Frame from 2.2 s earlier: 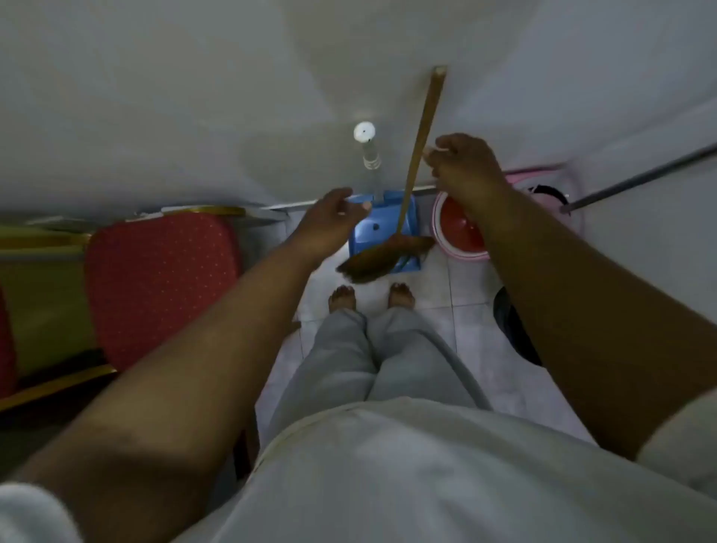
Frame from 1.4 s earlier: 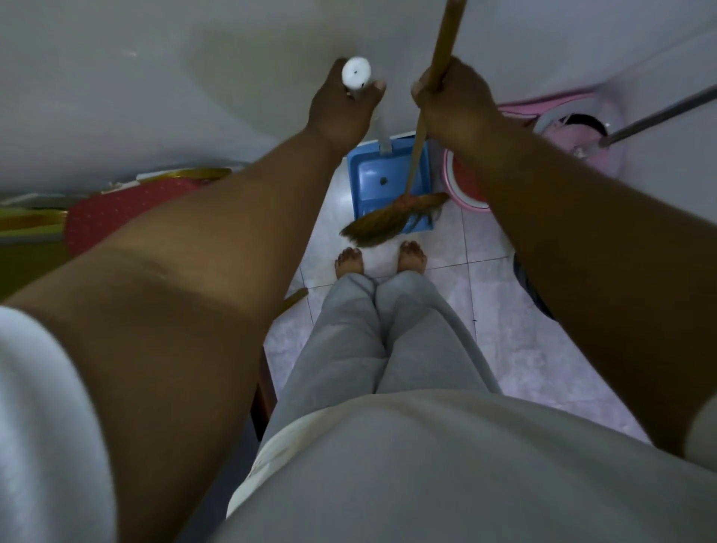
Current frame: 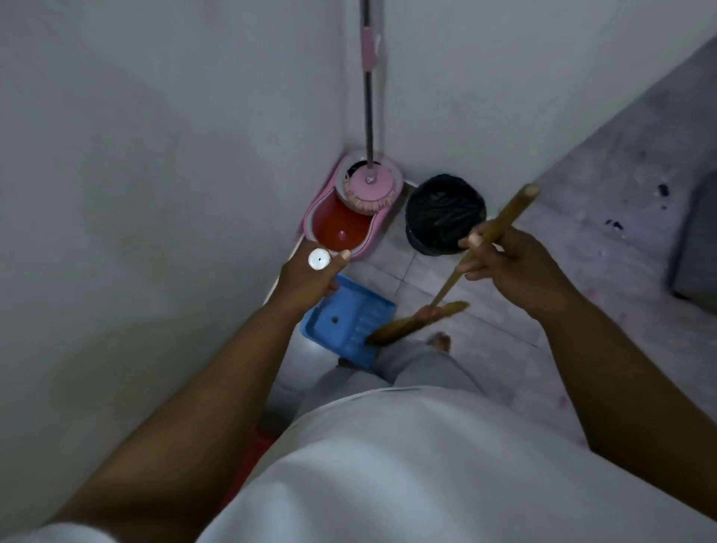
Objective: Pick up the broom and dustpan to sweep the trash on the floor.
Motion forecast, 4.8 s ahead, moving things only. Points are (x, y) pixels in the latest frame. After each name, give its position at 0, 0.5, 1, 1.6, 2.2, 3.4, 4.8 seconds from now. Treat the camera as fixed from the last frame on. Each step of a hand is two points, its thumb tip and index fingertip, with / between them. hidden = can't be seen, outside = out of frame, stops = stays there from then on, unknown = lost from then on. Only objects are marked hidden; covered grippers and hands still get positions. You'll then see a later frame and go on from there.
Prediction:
straw broom with wooden handle: (441, 293) (609, 334) outside outside outside outside outside
blue dustpan with white handle: (345, 320) (468, 348) (639, 398) outside outside outside outside
left hand: (350, 250)/(331, 259) (457, 300)/(455, 313) (610, 380)/(590, 368) outside outside outside outside
right hand: (470, 233)/(464, 240) outside/(699, 346) outside outside outside outside outside

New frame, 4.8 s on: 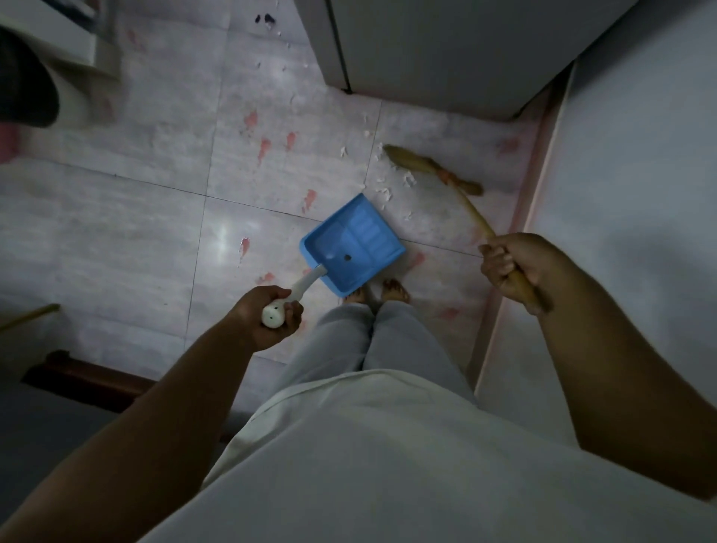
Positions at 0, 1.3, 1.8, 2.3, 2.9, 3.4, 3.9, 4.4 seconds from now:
straw broom with wooden handle: (468, 206) (433, 244) (449, 250) (377, 306) (384, 304) (387, 293) (361, 323) (353, 291)
blue dustpan with white handle: (351, 247) (307, 282) (310, 275) (310, 277) (300, 281) (295, 287) (288, 299) (269, 307)
bunch of white paper scraps: (387, 181) (387, 181) (387, 181) (333, 244) (323, 250) (317, 271) (310, 279) (312, 279)
left hand: (291, 297)/(299, 302) (257, 321)/(269, 326) (260, 299)/(269, 307) (260, 301)/(268, 308) (252, 312)/(262, 320) (248, 327)/(260, 330) (246, 335)/(258, 339) (227, 355)/(243, 355)
right hand: (485, 244)/(487, 247) (473, 307)/(472, 307) (467, 285)/(463, 290) (428, 358)/(420, 366) (405, 335)/(400, 342) (434, 339)/(425, 350) (409, 363)/(404, 370) (408, 335)/(400, 346)

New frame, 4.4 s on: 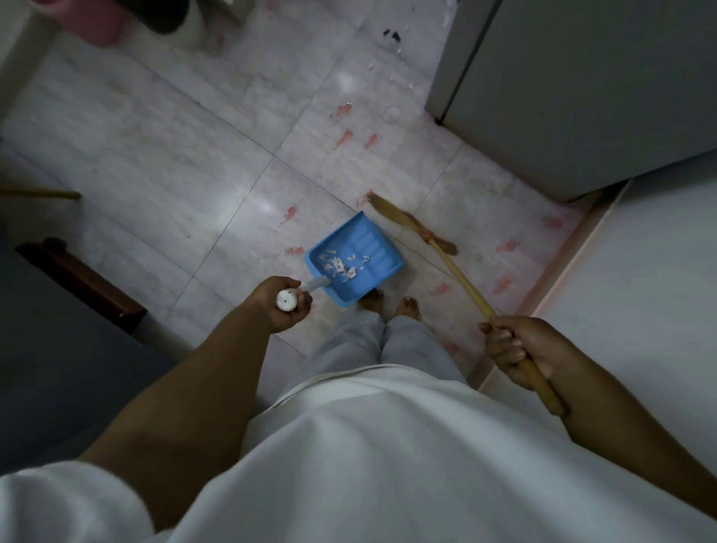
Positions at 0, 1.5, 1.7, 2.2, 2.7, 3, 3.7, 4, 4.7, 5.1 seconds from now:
straw broom with wooden handle: (454, 269) outside outside outside outside outside outside outside outside outside
blue dustpan with white handle: (352, 261) (287, 29) outside outside outside outside outside outside outside outside
bunch of white paper scraps: (342, 266) (274, 15) outside outside outside outside outside outside outside outside
left hand: (301, 287)/(308, 295) (243, 78)/(261, 87) (224, 38)/(241, 49) outside outside outside outside outside outside outside
right hand: (488, 323)/(484, 328) outside outside outside outside outside outside outside outside outside

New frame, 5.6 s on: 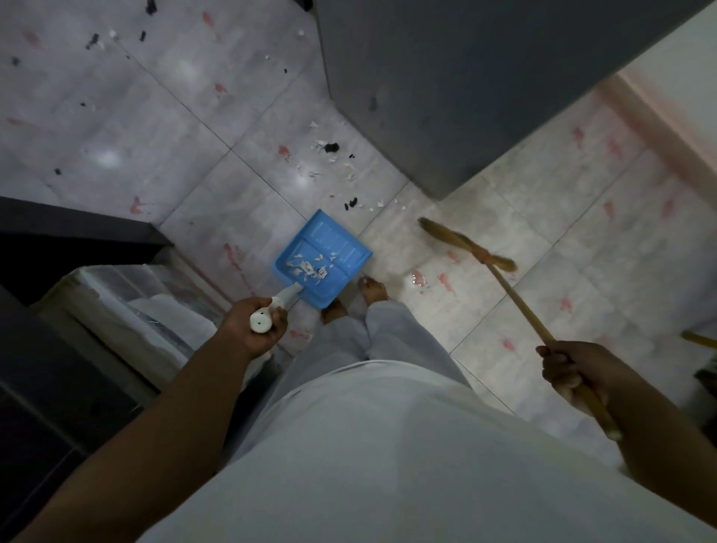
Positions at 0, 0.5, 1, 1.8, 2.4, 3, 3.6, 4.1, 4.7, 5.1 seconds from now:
straw broom with wooden handle: (507, 288) (476, 266) (485, 237) (433, 212) (409, 213) (384, 232) (395, 236) (406, 202) (373, 212) (335, 130)
blue dustpan with white handle: (320, 260) (329, 253) (320, 247) (289, 240) (277, 231) (274, 227) (283, 227) (281, 226) (271, 222) (259, 223)
bunch of white paper scraps: (309, 268) (318, 259) (309, 254) (278, 248) (266, 238) (263, 234) (271, 234) (269, 232) (261, 229) (249, 232)
small black bits: (351, 204) (351, 204) (351, 204) (351, 204) (351, 204) (304, 231) (306, 230) (305, 229) (302, 234) (289, 237)
left hand: (274, 304)/(284, 305) (278, 296)/(289, 299) (269, 295)/(282, 297) (244, 285)/(255, 286) (233, 263)/(244, 268) (238, 258)/(246, 263) (240, 256)/(249, 263) (234, 256)/(246, 261) (230, 257)/(241, 261) (216, 262)/(231, 267)
right hand: (546, 345)/(544, 351) (499, 310)/(498, 313) (496, 281)/(504, 282) (450, 249)/(451, 250) (435, 250)/(434, 252) (428, 273)/(426, 280) (427, 270)/(424, 273) (420, 235)/(419, 236) (415, 246)/(411, 247) (357, 151)/(354, 148)

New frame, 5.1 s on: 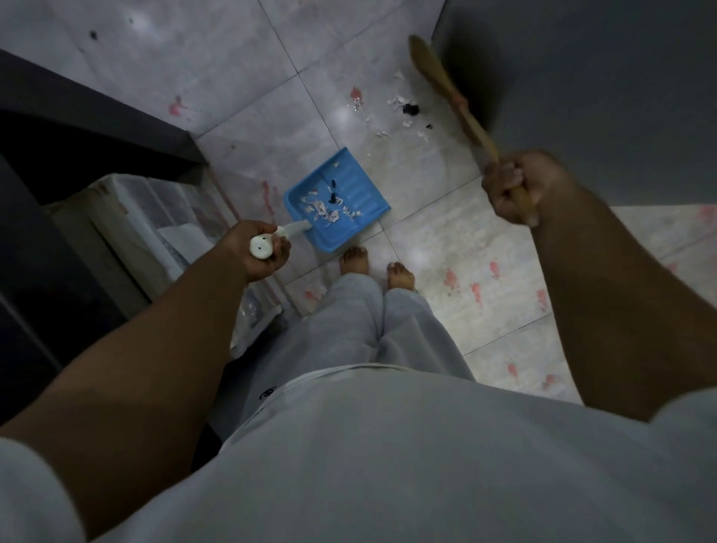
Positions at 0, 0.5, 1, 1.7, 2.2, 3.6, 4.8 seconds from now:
straw broom with wooden handle: (476, 129) (435, 163) (464, 217) (434, 267) (463, 255) (474, 294) (487, 301)
blue dustpan with white handle: (335, 200) (325, 201) (327, 206) (327, 221) (321, 226) (346, 334) (328, 304)
bunch of white paper scraps: (322, 207) (313, 208) (314, 214) (315, 227) (309, 234) (338, 344) (321, 317)
black scrap: (411, 110) (411, 110) (411, 110) (345, 228) (340, 232) (360, 302) (346, 251)
small black bits: (333, 194) (326, 194) (327, 197) (327, 208) (320, 214) (338, 310) (318, 269)
left hand: (278, 233)/(290, 240) (271, 240)/(283, 245) (273, 244)/(284, 247) (275, 258)/(284, 260) (262, 270)/(275, 272) (309, 390)/(320, 384) (293, 374)/(306, 362)
right hand: (490, 162)/(492, 161) (450, 192)/(449, 193) (507, 269)/(504, 275) (490, 328)/(488, 340) (494, 306)/(490, 315) (514, 330)/(513, 341) (553, 342)/(553, 359)

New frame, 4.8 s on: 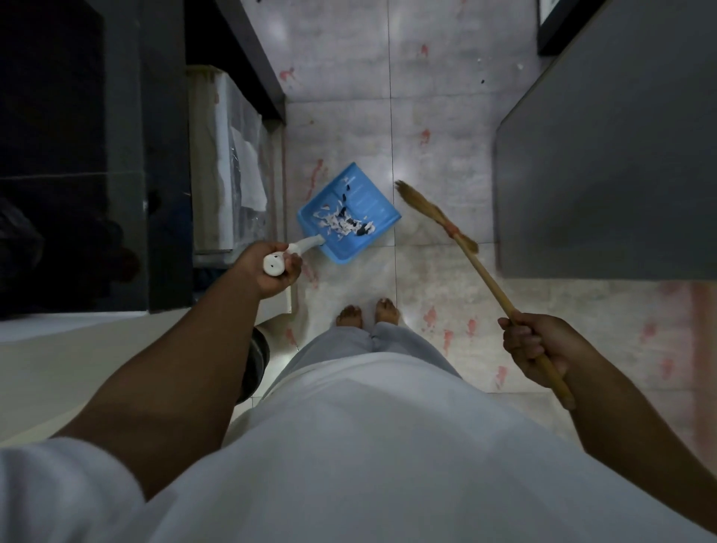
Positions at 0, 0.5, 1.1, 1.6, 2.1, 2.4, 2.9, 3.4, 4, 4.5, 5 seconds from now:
straw broom with wooden handle: (472, 259) (471, 220) (445, 82) (475, 6) outside outside outside outside outside outside outside
blue dustpan with white handle: (346, 214) (338, 187) (318, 87) (343, 10) outside outside outside outside outside outside outside
bunch of white paper scraps: (335, 222) (328, 196) (307, 95) (331, 15) outside outside outside outside outside outside outside
black scrap: (362, 230) (355, 200) (328, 86) outside outside outside outside outside outside outside outside
small black bits: (343, 208) (335, 181) (315, 80) (340, 3) outside outside outside outside outside outside outside
left hand: (289, 253)/(301, 255) (278, 226)/(291, 230) (258, 124)/(272, 130) (277, 34)/(289, 37) outside outside outside outside outside outside outside
right hand: (508, 315)/(504, 322) (503, 276)/(499, 280) (474, 145)/(472, 141) (497, 57)/(495, 47) outside outside outside outside outside outside outside

